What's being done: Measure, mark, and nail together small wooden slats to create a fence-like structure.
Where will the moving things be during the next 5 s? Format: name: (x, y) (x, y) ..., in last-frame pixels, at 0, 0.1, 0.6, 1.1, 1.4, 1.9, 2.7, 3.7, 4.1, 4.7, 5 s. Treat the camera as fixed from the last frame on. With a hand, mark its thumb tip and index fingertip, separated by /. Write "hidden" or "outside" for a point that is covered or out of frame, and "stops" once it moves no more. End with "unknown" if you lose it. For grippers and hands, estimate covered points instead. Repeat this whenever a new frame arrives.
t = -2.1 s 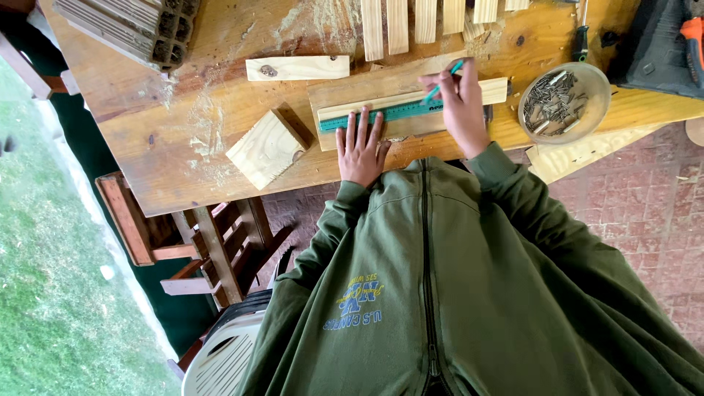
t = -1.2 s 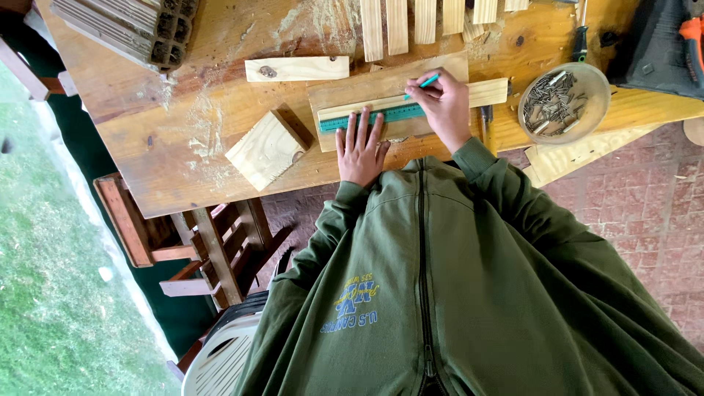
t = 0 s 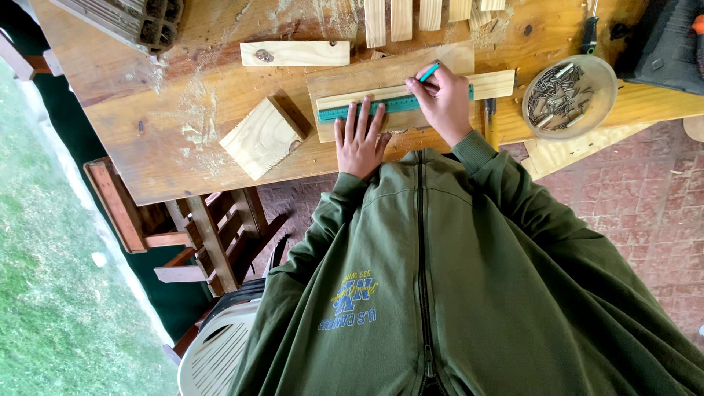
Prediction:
green translucent ruler: (395, 105) (395, 105) (395, 104) (405, 103) (447, 99) (489, 91) (494, 92) stops
teal pen: (426, 75) (426, 75) (425, 77) (489, 58) (553, 94) (583, 87) (586, 88) stops
left hand: (391, 133)/(381, 106) (390, 133)/(381, 107) (390, 133)/(382, 107) (401, 135)/(388, 105) (433, 135)/(426, 99) (465, 134)/(458, 96) (471, 129)/(461, 93) (469, 129)/(459, 93) stops
right hand: (406, 80)/(416, 84) (407, 81)/(416, 84) (406, 81)/(415, 85) (475, 60)/(467, 67) (515, 86)/(526, 82) (554, 76)/(565, 79) (564, 75)/(573, 80) (554, 77)/(565, 85) (551, 78)/(562, 83) (555, 77)/(565, 87) (554, 76)/(565, 90)

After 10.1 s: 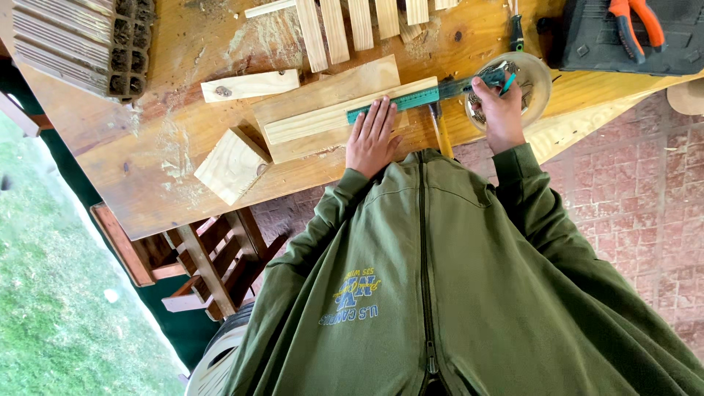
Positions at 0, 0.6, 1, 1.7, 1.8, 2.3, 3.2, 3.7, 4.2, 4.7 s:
green translucent ruler: (427, 97) (427, 96) (428, 95) (426, 95) (426, 96) (422, 98) (384, 125) stops
teal pen: (508, 84) (508, 82) (508, 81) (507, 82) (507, 81) (473, 59) (353, 90) (349, 92) stops
left hand: (403, 135)/(393, 105) (403, 135)/(394, 104) (404, 134)/(394, 104) (403, 133)/(392, 105) (402, 134)/(393, 104) (401, 135)/(391, 106) (352, 137)/(343, 119) (336, 133)/(340, 118) stops
right hand: (472, 78)/(480, 84) (472, 79)/(479, 84) (472, 77)/(481, 84) (472, 78)/(483, 81) (472, 78)/(485, 78) (476, 58)/(465, 56) (335, 96)/(344, 97) (334, 98)/(343, 100) stops

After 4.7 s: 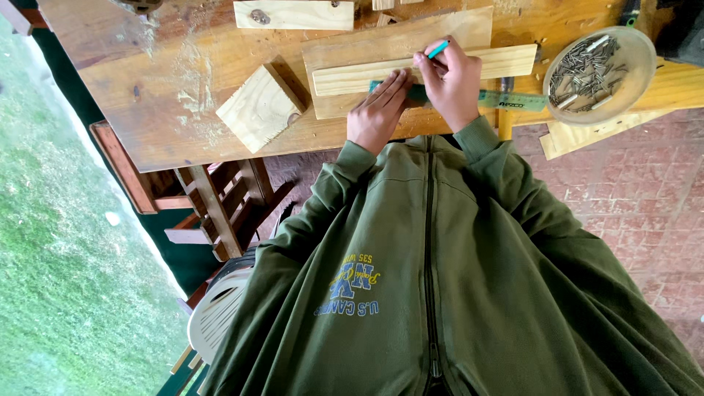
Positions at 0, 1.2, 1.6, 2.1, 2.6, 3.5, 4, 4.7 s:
green translucent ruler: (456, 96) (459, 95) (459, 95) (466, 83) (447, 119) (416, 132) stops
teal pen: (436, 52) (438, 51) (437, 49) (499, 82) (460, 138) (423, 154) stops
left hand: (402, 94)/(409, 79) (395, 92)/(403, 76) (395, 89)/(396, 78) (392, 82)/(385, 74) (436, 61)/(430, 61) (413, 75)/(411, 57) stops
right hand: (414, 55)/(424, 59) (415, 53)/(425, 57) (416, 54)/(426, 58) (498, 78)/(488, 83) (442, 131)/(450, 130) (419, 133)/(413, 144) stops

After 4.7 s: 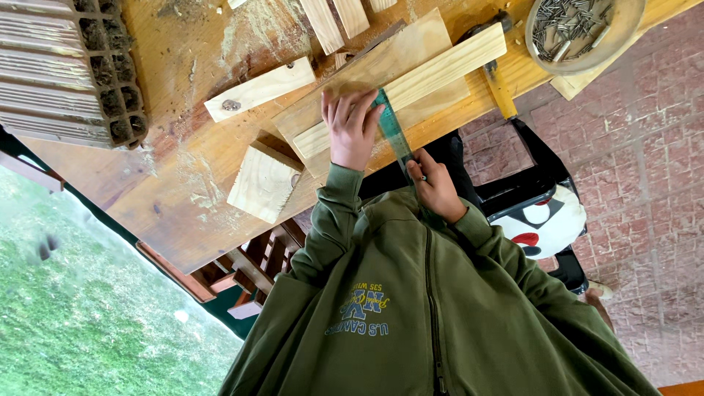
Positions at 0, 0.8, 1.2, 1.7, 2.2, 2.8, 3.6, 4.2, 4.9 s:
green translucent ruler: (408, 161) (477, 118) (423, 144) (420, 142) (419, 141) (419, 143) (413, 137) (418, 141) (412, 138)
teal pen: (424, 177) (498, 150) (437, 157) (434, 153) (433, 154) (443, 138) (412, 59) (422, 52) (408, 70)
long pine slat: (400, 91) (402, 93) (395, 72) stops
left hand: (384, 106)/(378, 91) (377, 116)/(379, 92) (381, 99)/(367, 89) (384, 98)/(364, 77) stops
right hand: (413, 158)/(411, 170) (480, 133)/(475, 140) (429, 140)/(430, 149) (421, 138)/(427, 145) (422, 137)/(427, 148) (422, 141)/(432, 140) (395, 55)/(404, 60) (413, 51)/(415, 56) (386, 71)/(397, 74)

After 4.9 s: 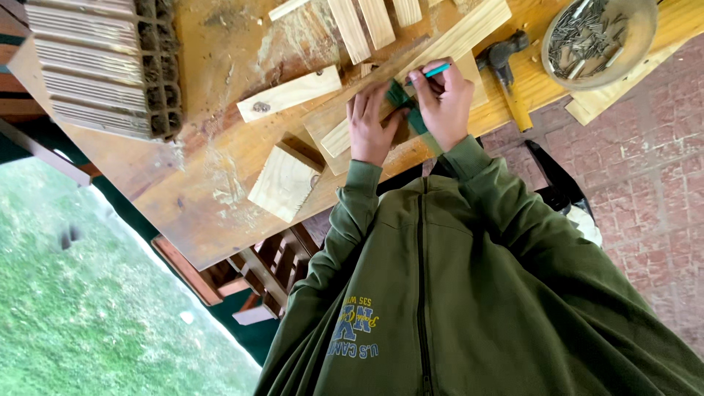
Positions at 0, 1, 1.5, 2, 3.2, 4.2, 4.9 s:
green translucent ruler: (429, 141) (423, 136) (422, 136) (421, 137) (427, 142) outside outside
teal pen: (430, 74) (422, 76) (422, 77) (423, 79) (463, 81) outside hidden
long pine slat: (416, 77) (412, 80) (411, 78) (412, 78) (413, 79) (405, 76) (455, 64)
left hand: (403, 109)/(389, 83) (396, 108)/(384, 80) (395, 108)/(384, 80) (396, 108)/(384, 82) (395, 101)/(385, 76) (407, 93)/(375, 68) (462, 58)/(457, 36)
right hand: (409, 74)/(419, 77) (403, 74)/(414, 78) (402, 74)/(414, 78) (403, 76)/(416, 81) (454, 79)/(447, 79) outside (535, 80)/(526, 71)

